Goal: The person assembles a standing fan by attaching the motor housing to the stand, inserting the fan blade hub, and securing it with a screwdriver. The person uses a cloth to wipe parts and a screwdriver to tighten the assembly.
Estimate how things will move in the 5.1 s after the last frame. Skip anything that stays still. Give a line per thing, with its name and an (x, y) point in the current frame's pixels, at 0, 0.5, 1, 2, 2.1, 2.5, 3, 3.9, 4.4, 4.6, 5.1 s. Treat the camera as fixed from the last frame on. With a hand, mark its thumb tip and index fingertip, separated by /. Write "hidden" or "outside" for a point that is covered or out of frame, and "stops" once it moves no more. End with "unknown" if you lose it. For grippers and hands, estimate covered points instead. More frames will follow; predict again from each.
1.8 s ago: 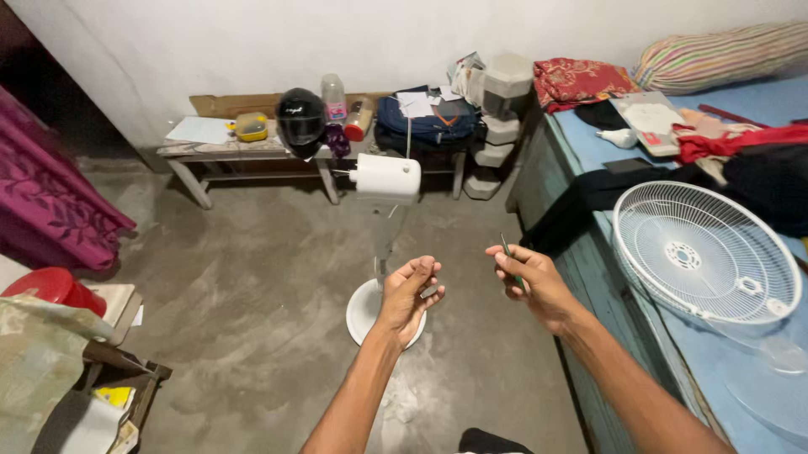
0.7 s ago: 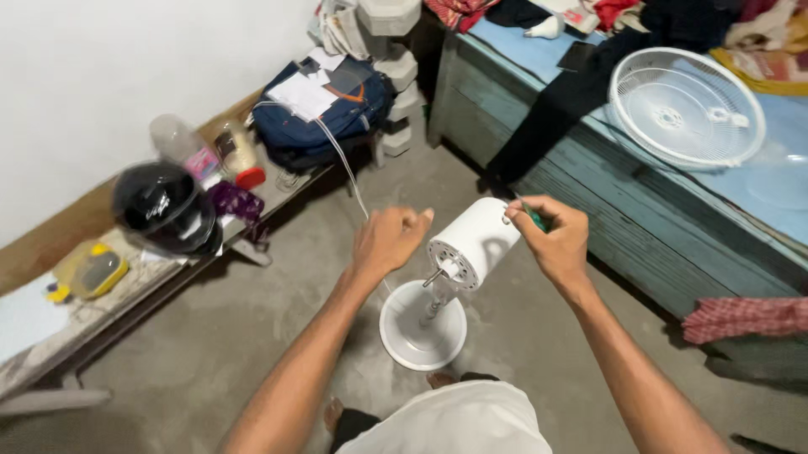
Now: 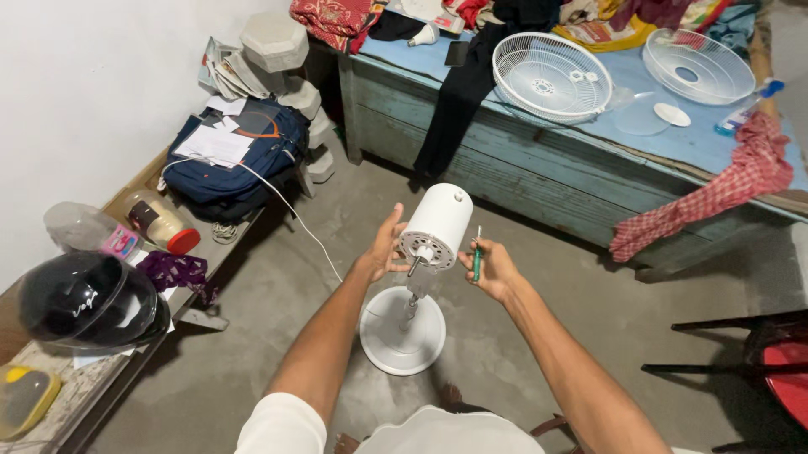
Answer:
green-handled screwdriver: (477, 257) (456, 243) (438, 228) (459, 217) (443, 227) (423, 195) (442, 199) (433, 218) stops
white pedestal fan body with motor housing: (433, 233) (422, 233) (411, 236) (421, 227) (413, 222) (395, 198) (391, 186) stops
left hand: (399, 205)/(411, 219) (383, 217)/(416, 240) (366, 237)/(400, 237) (431, 255)/(408, 201) (428, 256)/(419, 204) (405, 219)/(404, 180) (395, 192)/(392, 155) (400, 198)/(397, 160) (402, 206)/(398, 166) stops
right hand: (483, 239)/(480, 246) (455, 228)/(455, 236) (429, 216)/(436, 222) (459, 219)/(450, 220) (442, 232)/(436, 226) (419, 200)/(419, 197) (428, 192)/(425, 197) (418, 214)/(421, 213) stops

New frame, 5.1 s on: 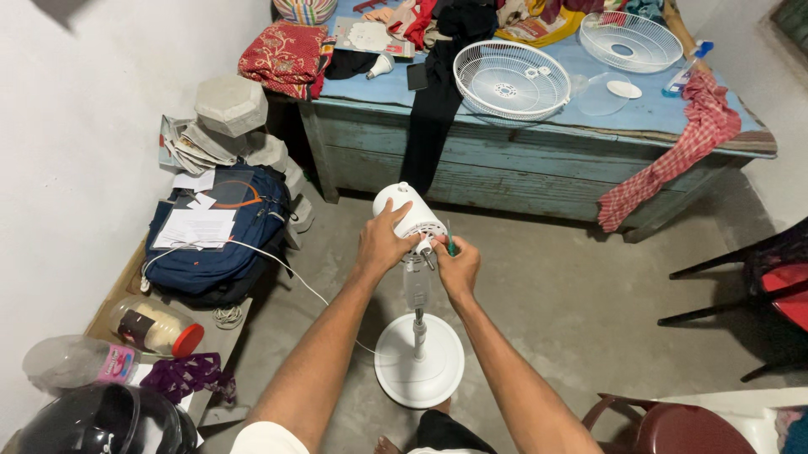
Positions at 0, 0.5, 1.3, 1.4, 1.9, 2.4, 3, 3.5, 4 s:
left hand: (422, 238)/(408, 199) (419, 239)/(410, 200) (419, 240)/(437, 216) stops
right hand: (433, 240)/(437, 239) (437, 240)/(434, 244) (436, 240)/(437, 249) (436, 241)/(435, 248) (455, 255)/(458, 244) (448, 252)/(448, 249) (445, 254)/(447, 247) stops

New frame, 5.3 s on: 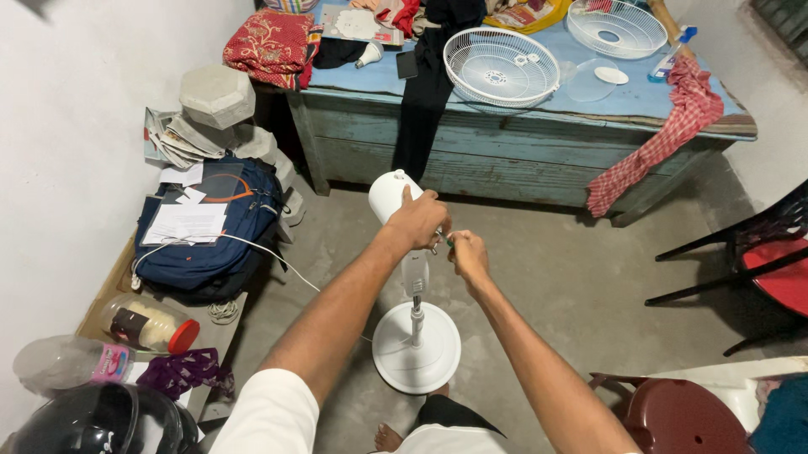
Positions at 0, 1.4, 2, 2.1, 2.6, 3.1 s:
left hand: (433, 243)/(443, 233) (417, 211)/(425, 199) stops

